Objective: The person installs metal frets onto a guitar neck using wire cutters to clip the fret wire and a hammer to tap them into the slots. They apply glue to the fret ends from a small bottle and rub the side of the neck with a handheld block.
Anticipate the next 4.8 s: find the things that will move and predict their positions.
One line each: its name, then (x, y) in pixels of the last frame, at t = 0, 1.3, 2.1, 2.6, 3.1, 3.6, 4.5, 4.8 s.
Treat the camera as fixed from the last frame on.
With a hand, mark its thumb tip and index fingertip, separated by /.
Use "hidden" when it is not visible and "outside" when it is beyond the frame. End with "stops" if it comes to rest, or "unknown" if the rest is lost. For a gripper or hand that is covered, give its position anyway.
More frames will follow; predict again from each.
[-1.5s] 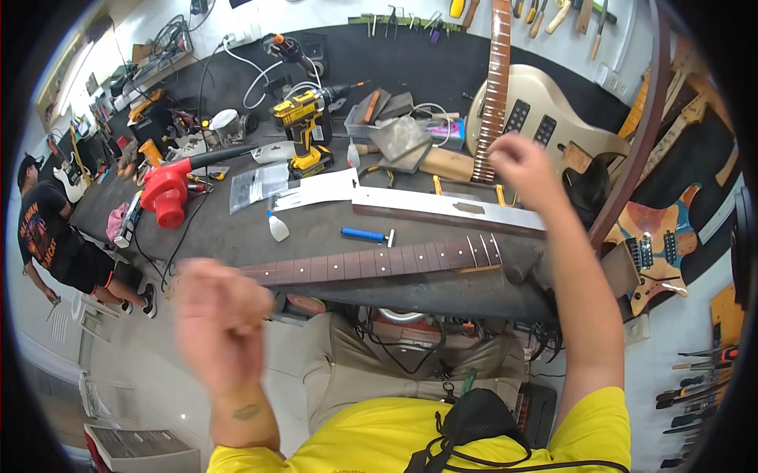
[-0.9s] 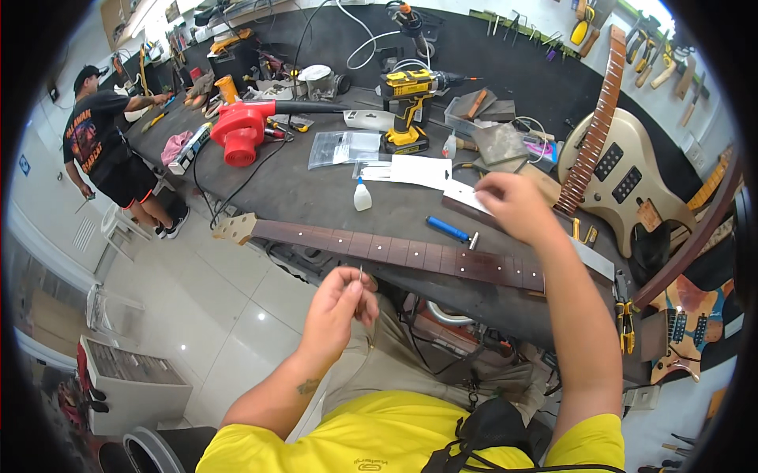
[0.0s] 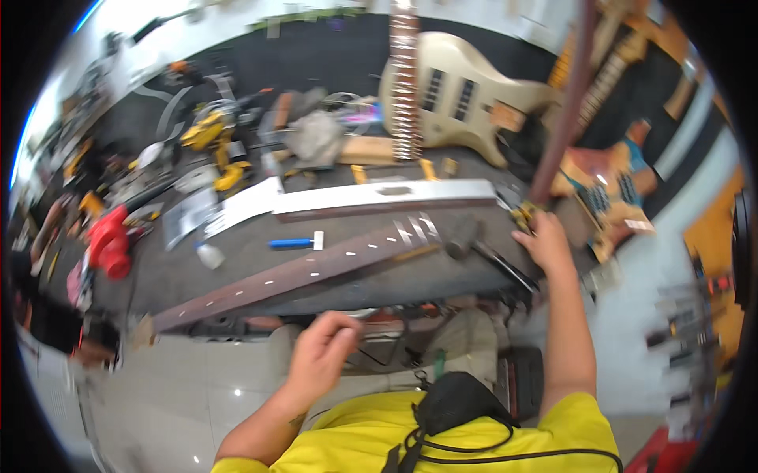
short silver fret wire: hidden (301, 284) (328, 285) (328, 285) (319, 314) (322, 323) (349, 276) (337, 275)
yellow and black wire cutters: (521, 214) (365, 307) (368, 319) (366, 321) (336, 343) (341, 344) (357, 328) (347, 343)
left hand: (350, 331)/(357, 329) (294, 291)/(302, 279) (311, 305)/(315, 288) (309, 307)/(318, 290) (287, 345)/(366, 269) (301, 352)/(357, 297) (306, 319)/(282, 247) (313, 297)/(318, 289)
right hand: (519, 236)/(535, 228) (402, 354)/(379, 337) (404, 364)/(380, 344) (404, 363)/(393, 350) (397, 371)/(393, 361) (390, 375)/(364, 356) (393, 357)/(373, 339) (384, 361)/(355, 330)

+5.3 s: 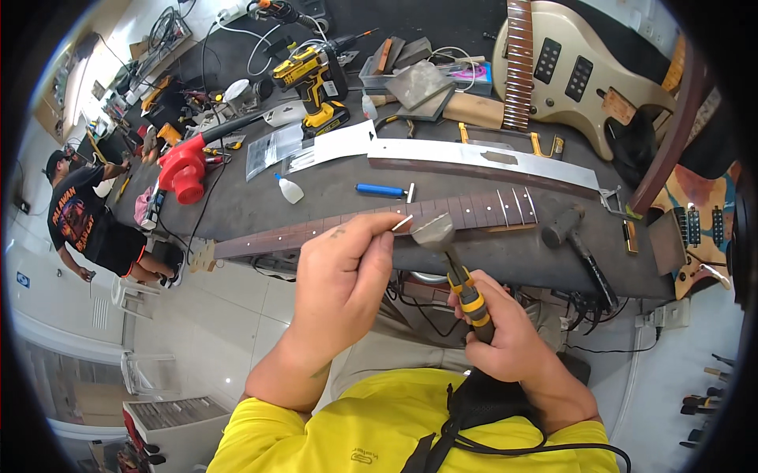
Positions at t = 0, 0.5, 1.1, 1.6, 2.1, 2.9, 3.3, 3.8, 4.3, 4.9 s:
short silver fret wire: (400, 225) (407, 240) (408, 242) (399, 253) (402, 265) (400, 263) (398, 259) (397, 258) (405, 246) (397, 263)
yellow and black wire cutters: (459, 279) (455, 282) (453, 286) (454, 288) (443, 304) (440, 307) (439, 305) (438, 306) (453, 286) (453, 291)
left hand: (383, 234)/(398, 219) (382, 257)/(396, 239) (382, 264)/(395, 243) (357, 220)/(407, 208) (351, 312)/(467, 261) (358, 311)/(459, 261) (347, 305)/(450, 256) (344, 310)/(450, 257) (358, 217)/(412, 226) (377, 263)/(388, 290)
right hand: (477, 342)/(452, 303) (468, 343)/(450, 300) (471, 346)/(449, 306) (457, 337)/(441, 292) (456, 356)/(431, 316) (451, 359)/(428, 322) (446, 354)/(427, 319) (442, 354)/(425, 319) (451, 339)/(435, 300) (468, 342)/(450, 288)

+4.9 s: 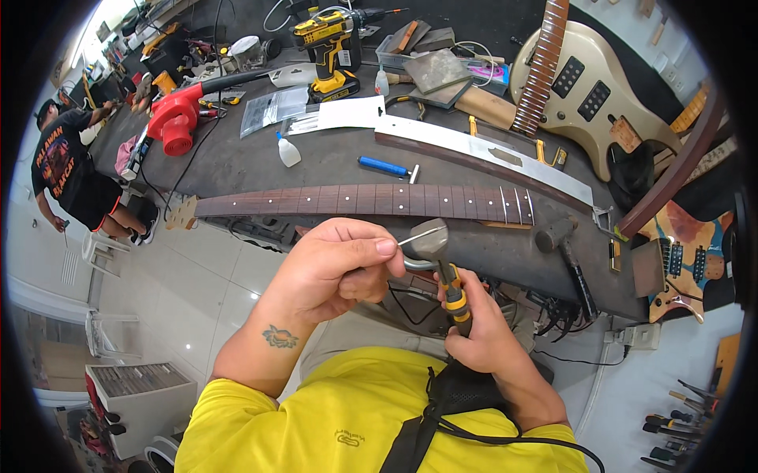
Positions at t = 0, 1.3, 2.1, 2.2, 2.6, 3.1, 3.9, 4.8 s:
short silver fret wire: (405, 241) (407, 255) (402, 223) (390, 217) (428, 230) (462, 288) (467, 298) (458, 315)
yellow and black wire cutters: (449, 279) (445, 298) (446, 279) (463, 279) (608, 259) (607, 267) stops
left hand: (384, 238)/(392, 268) (355, 255)/(457, 256) (398, 237)/(408, 224) (399, 232)/(408, 230) (422, 237)/(436, 247) (460, 291)/(468, 287) (460, 295)/(465, 297) (453, 309)/(456, 311)
right hand: (453, 332)/(443, 275) (445, 347)/(425, 305) (465, 333)/(469, 273) (484, 332)/(489, 278) (602, 288)/(622, 270) (461, 330)/(483, 265) (451, 337)/(471, 271) (448, 356)/(459, 280)

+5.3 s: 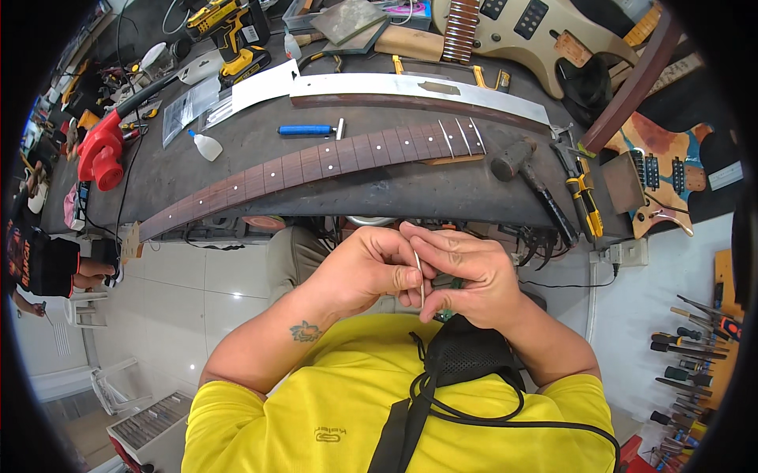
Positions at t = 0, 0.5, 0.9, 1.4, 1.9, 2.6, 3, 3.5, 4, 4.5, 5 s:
short silver fret wire: (420, 278) (420, 290) (418, 307) (447, 141) (435, 142) (442, 140) (445, 139) stops
left hand: (418, 273)/(418, 276) (423, 285)/(427, 285) (414, 301)/(424, 303) (406, 284)/(427, 257) (375, 297)/(410, 270) (372, 295)/(407, 272) (382, 287)/(411, 275) (376, 285)/(406, 270) (373, 282)/(405, 268) (364, 278)/(403, 267) (388, 290)/(413, 279)
right hand: (420, 317)/(407, 239) (421, 317)/(405, 254) (419, 332)/(400, 268) (455, 169)/(436, 119) (447, 162)/(427, 119) (450, 172)/(434, 120) (451, 176)/(438, 119) (453, 178)/(440, 118) (454, 180)/(439, 118) (461, 177)/(437, 116) (465, 169)/(433, 115)

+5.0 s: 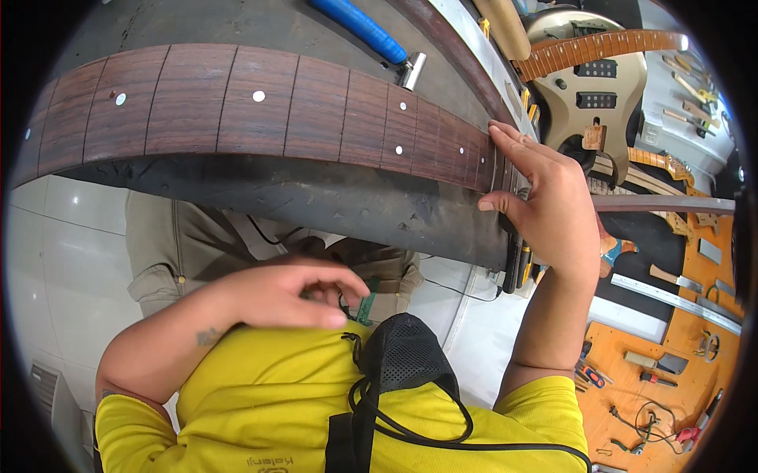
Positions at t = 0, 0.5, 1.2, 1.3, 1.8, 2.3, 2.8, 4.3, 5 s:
short silver fret wire: (494, 169) (497, 165) (494, 164) (494, 163) (493, 165) (493, 165) (493, 164) (523, 172) (509, 175)
black mallet: (512, 244) (512, 244) (512, 244) (512, 244) (512, 244) (512, 244) (512, 244) (512, 244) (544, 221)
left hand: (350, 324)/(364, 298) (387, 345)/(408, 305) (361, 367)/(388, 315) (360, 368)/(386, 318) (349, 356)/(382, 312) (345, 357)/(379, 313) (345, 358)/(378, 315) (449, 175)/(474, 156) (453, 177)/(482, 159)
right hand: (489, 206)/(497, 127) (474, 208)/(495, 136) (486, 207)/(499, 137) (489, 208)/(501, 137) (498, 204)/(500, 132) (502, 205)/(500, 132) (500, 205)/(501, 132) (483, 191)/(488, 153) (523, 264)/(528, 249)

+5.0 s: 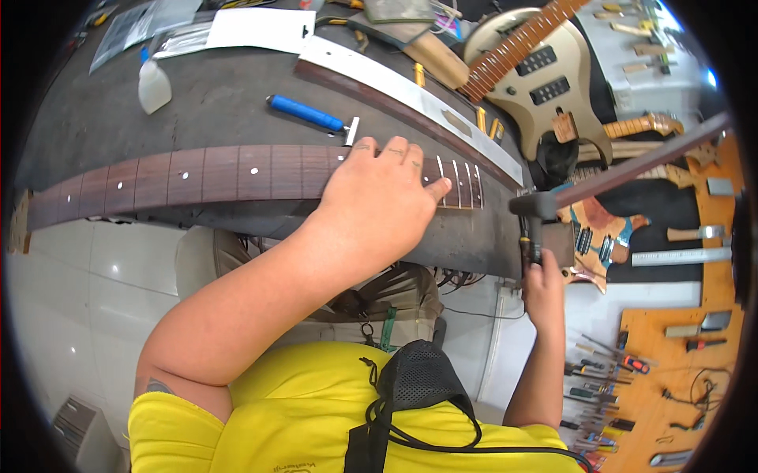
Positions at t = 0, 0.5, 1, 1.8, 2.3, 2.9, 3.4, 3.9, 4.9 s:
black mallet: (534, 221) (493, 165) (516, 154) (489, 174) (530, 169) (530, 183) (492, 202) (543, 199) (545, 197)
left hand: (411, 199)/(437, 179) (418, 201)/(438, 179) (419, 203)/(437, 181) (415, 203)/(435, 190) (415, 203)/(436, 192) (422, 198)/(434, 155) stops
right hand: (526, 267)/(530, 253) (505, 231)/(508, 172) (517, 225)/(527, 165) (498, 244)/(502, 184) (517, 244)/(530, 182) (515, 256)/(534, 197) (509, 266)/(529, 207) (520, 264)/(547, 212) (520, 260)/(546, 207)

